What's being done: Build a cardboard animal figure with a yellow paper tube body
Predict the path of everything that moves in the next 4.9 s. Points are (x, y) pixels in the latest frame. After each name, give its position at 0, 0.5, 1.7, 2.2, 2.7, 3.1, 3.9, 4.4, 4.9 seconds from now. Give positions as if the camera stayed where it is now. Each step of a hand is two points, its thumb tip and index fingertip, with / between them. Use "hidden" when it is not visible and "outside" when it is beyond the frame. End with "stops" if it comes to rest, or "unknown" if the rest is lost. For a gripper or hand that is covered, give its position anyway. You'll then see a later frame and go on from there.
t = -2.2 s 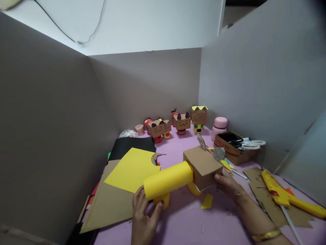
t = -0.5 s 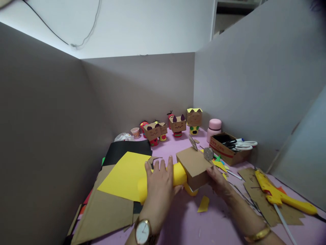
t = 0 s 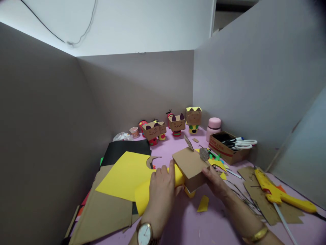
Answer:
cardboard animal with yellow tube body: (178, 174) (178, 173) (183, 172) (198, 157) (177, 165) (180, 164) (183, 177) (185, 177) (179, 175)
short yellow paper cylinder: (155, 204) (155, 204) (155, 204) (155, 204) (155, 204) (155, 204) (157, 212) (155, 213) (157, 206)
left hand: (178, 187)/(172, 162) (176, 180)/(165, 158) (167, 230)/(164, 221) (181, 187)/(186, 183) (176, 185)/(179, 178) (178, 199)/(187, 197) (167, 210)/(137, 194) (159, 212)/(150, 196) (160, 208)/(147, 194)
right hand: (201, 168)/(194, 155) (203, 166)/(196, 159) (207, 169)/(200, 151) (228, 155)/(208, 143) (206, 166)/(196, 149) (204, 167)/(201, 147) (209, 180)/(196, 159) (211, 177)/(197, 159) (227, 173)/(218, 156)

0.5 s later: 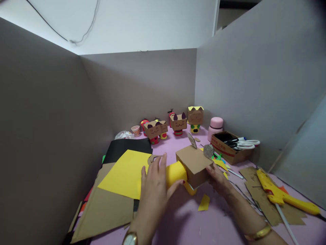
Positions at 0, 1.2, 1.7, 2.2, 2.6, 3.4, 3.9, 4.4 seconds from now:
cardboard animal with yellow tube body: (179, 172) (184, 171) (199, 156) (178, 164) (181, 163) (184, 176) (186, 176) (180, 174)
short yellow paper cylinder: (156, 202) (156, 202) (156, 202) (156, 202) (156, 202) (158, 210) (156, 211) (158, 204)
left hand: (177, 179)/(166, 157) (168, 228)/(165, 218) (182, 186)/(187, 182) (177, 183)/(180, 177) (178, 198)/(187, 196) (168, 208)/(138, 192) (160, 209)/(151, 194) (161, 206)/(148, 192)
right hand: (204, 166)/(198, 158) (208, 168)/(201, 151) (230, 155)/(209, 142) (208, 165)/(198, 148) (206, 166)/(202, 147) (211, 180)/(197, 158) (212, 177)/(198, 158) (228, 173)/(219, 156)

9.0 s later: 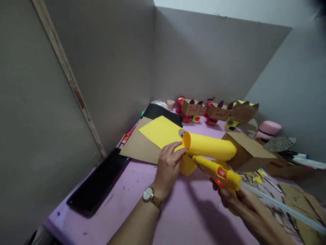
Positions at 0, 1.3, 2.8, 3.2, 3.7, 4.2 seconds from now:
yellow hot glue gun: (223, 178) (226, 178) (233, 175) (228, 168) (223, 169) (224, 165)
left hand: (181, 154)/(189, 150) (182, 156)/(190, 152) (189, 149)/(195, 146) (191, 145)/(198, 143) (188, 146)/(193, 145) (187, 146)/(193, 145)
right hand: (219, 186)/(211, 182) (223, 189)/(214, 182) (230, 186)/(221, 188) (227, 178)/(227, 197) (220, 178)/(218, 189) (222, 169)/(222, 184)

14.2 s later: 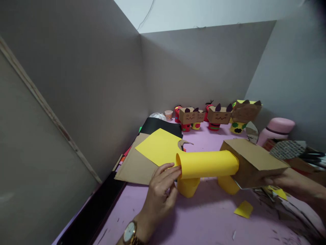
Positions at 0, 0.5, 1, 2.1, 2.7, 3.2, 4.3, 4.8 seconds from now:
cardboard animal with yellow tube body: (228, 163) (228, 163) (224, 161) (220, 159) (220, 159) (221, 160) (220, 161) (218, 158)
left hand: (171, 183)/(184, 172) (173, 184)/(189, 173) (174, 180)/(184, 180) (187, 186)/(193, 175) (188, 183)/(193, 178) (188, 183)/(193, 173) (188, 182)/(193, 179) (186, 182)/(190, 178)
right hand: (259, 177)/(247, 160) (259, 178)/(246, 161) (260, 178)/(243, 162) (260, 178)/(241, 157) (259, 177)/(237, 155) (258, 177)/(238, 159) (259, 177)/(235, 156) (314, 203)/(295, 161)

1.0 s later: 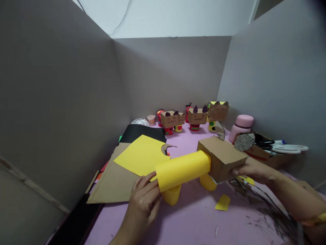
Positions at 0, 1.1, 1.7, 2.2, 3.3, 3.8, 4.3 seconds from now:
left hand: (155, 193)/(166, 190) (170, 195)/(174, 182) (170, 192)/(174, 186) (170, 193)/(173, 182) (169, 192)/(175, 187) (168, 192)/(171, 187) (167, 190)/(167, 180)
right hand: (232, 174)/(218, 160) (231, 174)/(216, 156) (231, 173)/(213, 155) (230, 173)/(214, 158) (230, 173)/(212, 156) (271, 189)/(256, 153) (318, 197)/(300, 180)

